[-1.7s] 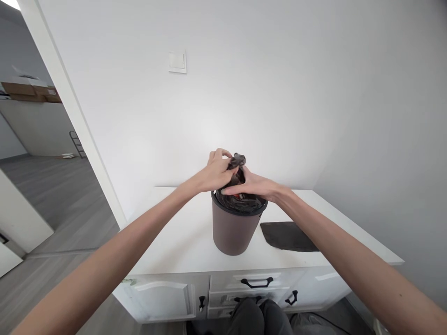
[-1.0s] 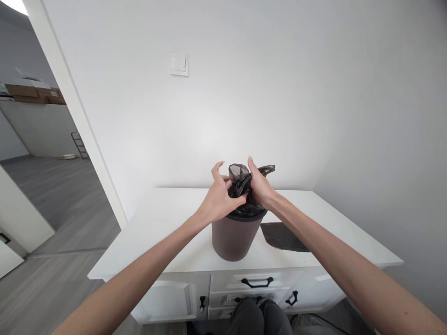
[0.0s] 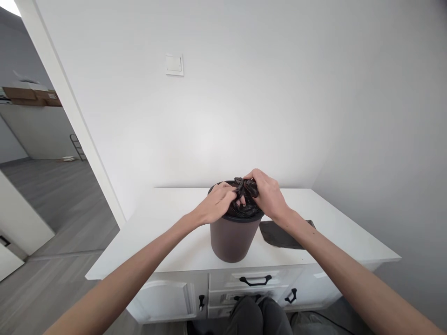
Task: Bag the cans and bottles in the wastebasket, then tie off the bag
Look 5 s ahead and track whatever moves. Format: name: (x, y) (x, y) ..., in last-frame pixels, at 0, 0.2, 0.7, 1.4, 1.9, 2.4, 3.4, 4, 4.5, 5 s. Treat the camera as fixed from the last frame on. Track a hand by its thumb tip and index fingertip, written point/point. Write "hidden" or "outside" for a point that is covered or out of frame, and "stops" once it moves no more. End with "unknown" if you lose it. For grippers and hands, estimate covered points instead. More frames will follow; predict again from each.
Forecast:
mauve wastebasket: (233, 229) (233, 229) (233, 229) (233, 229) (233, 229) (233, 220) (234, 206) stops
black bag of cans and bottles: (241, 201) (236, 199) (233, 202) (233, 198) (240, 192) (297, 144) (288, 200) (284, 201) stops
empty black trash bag: (283, 235) (283, 235) (283, 235) (283, 235) (283, 235) (283, 235) (283, 235) (288, 229) (273, 237) (262, 270)
left hand: (236, 194)/(241, 207) (239, 177)/(238, 194) (226, 179)/(224, 186) (236, 154)/(232, 166) (222, 177)/(213, 163) (236, 230)/(231, 210) (242, 214)/(235, 208) (220, 228)/(208, 207) (204, 238)/(201, 236) (221, 253)/(226, 244)
right hand: (249, 187)/(245, 184) (247, 182)/(241, 185) (253, 206)/(235, 195) (246, 200)/(243, 187) (240, 174)/(247, 179) (327, 116)/(322, 115) (267, 202)/(271, 198) (266, 239)/(276, 231) (250, 269)/(260, 243) (278, 293)/(269, 274)

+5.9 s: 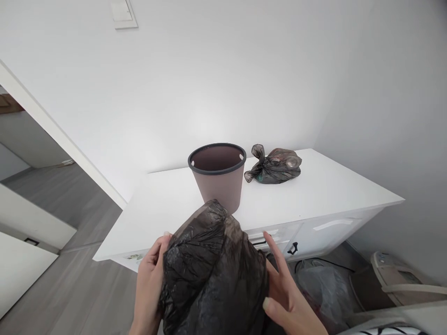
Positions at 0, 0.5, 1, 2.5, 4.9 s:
empty black trash bag: (213, 272) (221, 286) (233, 293) (226, 296) (234, 176)
left hand: (173, 238)/(178, 240) (165, 227)/(167, 217) (172, 225)/(167, 209) (208, 313)/(227, 317) (206, 180)/(208, 175)
right hand: (267, 289)/(268, 237) (266, 269)/(261, 247) (281, 269)/(281, 256) (277, 299)/(265, 279) (213, 158)/(211, 158)

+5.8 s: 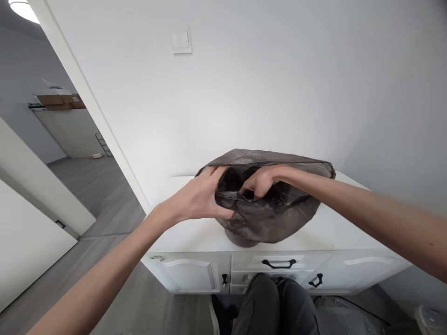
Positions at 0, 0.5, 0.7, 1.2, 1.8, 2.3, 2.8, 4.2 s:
mauve wastebasket: (243, 233) (243, 233) (243, 233) (243, 233) (243, 233) (242, 214) (268, 223) (351, 203)
empty black trash bag: (267, 197) (257, 185) (249, 185) (245, 192) (246, 198) (243, 201) (269, 212) (361, 195)
left hand: (233, 213)/(238, 176) (226, 189)/(228, 161) (219, 162)/(227, 172) (220, 206)/(217, 197) (216, 244)/(222, 237) (195, 224)/(192, 219) (194, 227)/(192, 221) (198, 225)/(195, 215)

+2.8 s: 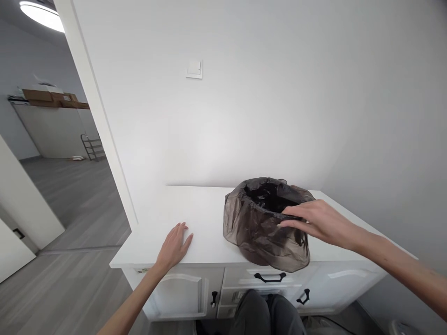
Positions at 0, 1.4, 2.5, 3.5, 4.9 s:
mauve wastebasket: (269, 229) (336, 217) stops
black bag of cans and bottles: (302, 192) (302, 192) (302, 192) (302, 192) (281, 193)
empty black trash bag: (270, 220) (343, 210) stops
left hand: (191, 236)/(189, 230) (196, 234)/(193, 223) (205, 218)/(201, 209) stops
right hand: (282, 223)/(281, 225) (284, 234)/(279, 223) (262, 228)/(260, 219) (263, 229)/(262, 220) (276, 215)/(276, 205)

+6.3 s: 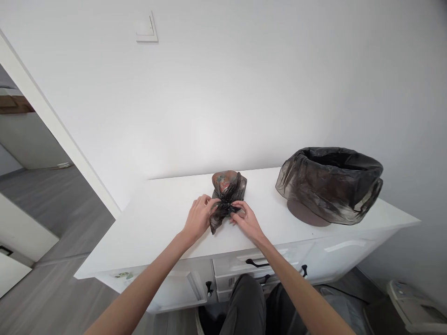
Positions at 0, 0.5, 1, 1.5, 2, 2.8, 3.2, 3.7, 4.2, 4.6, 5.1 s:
black bag of cans and bottles: (228, 194) (226, 196) (225, 194) (228, 195) (226, 195) (218, 205) (219, 206) (220, 202) (223, 204) (224, 203) (222, 210)
clear bottle with teal cap: hidden hidden hidden hidden hidden hidden hidden hidden (219, 210) (220, 213) (196, 215)
left hand: (212, 207)/(218, 201) (224, 208)/(220, 207) (207, 192)/(203, 197) (204, 195)/(202, 198) (198, 191)/(200, 193) (163, 212)/(157, 204) (199, 233)/(204, 231) (205, 212)/(208, 200) (215, 215)/(214, 223) (228, 215)/(221, 222) (193, 222)/(188, 218)
right hand: (232, 214)/(233, 206) (235, 213)/(236, 203) (236, 210)/(239, 208) (243, 205)/(249, 210) (247, 200)/(240, 204) (256, 216)/(255, 216) (255, 217)/(251, 211) (254, 215)/(250, 210) stops

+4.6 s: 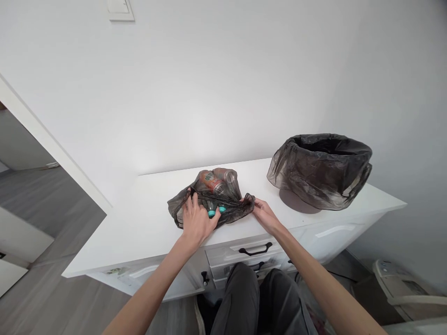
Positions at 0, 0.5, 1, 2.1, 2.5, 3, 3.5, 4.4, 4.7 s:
black bag of cans and bottles: (213, 196) (210, 203) (205, 210) (206, 210) (204, 207) (206, 204) (208, 202) (210, 208) (206, 209)
clear bottle with teal cap: (210, 207) (184, 210) (121, 182) (120, 190) stops
orange drink can: (210, 182) (210, 182) (210, 182) (210, 182) (210, 182) (210, 182) (198, 203) (166, 231) (109, 231)
left hand: (218, 209)/(212, 215) (180, 217)/(176, 213) (107, 171)/(93, 187) (153, 201)/(146, 214) (206, 249)/(216, 233) (188, 227)/(192, 212) (201, 209)/(190, 189) (170, 231)/(152, 208) (123, 222)/(82, 215)
right hand: (244, 205)/(240, 201) (245, 205)/(240, 203) (243, 206)/(238, 205) (242, 206)/(237, 205) (243, 206)/(238, 206) (243, 208)/(239, 206) (244, 209)/(240, 208) stops

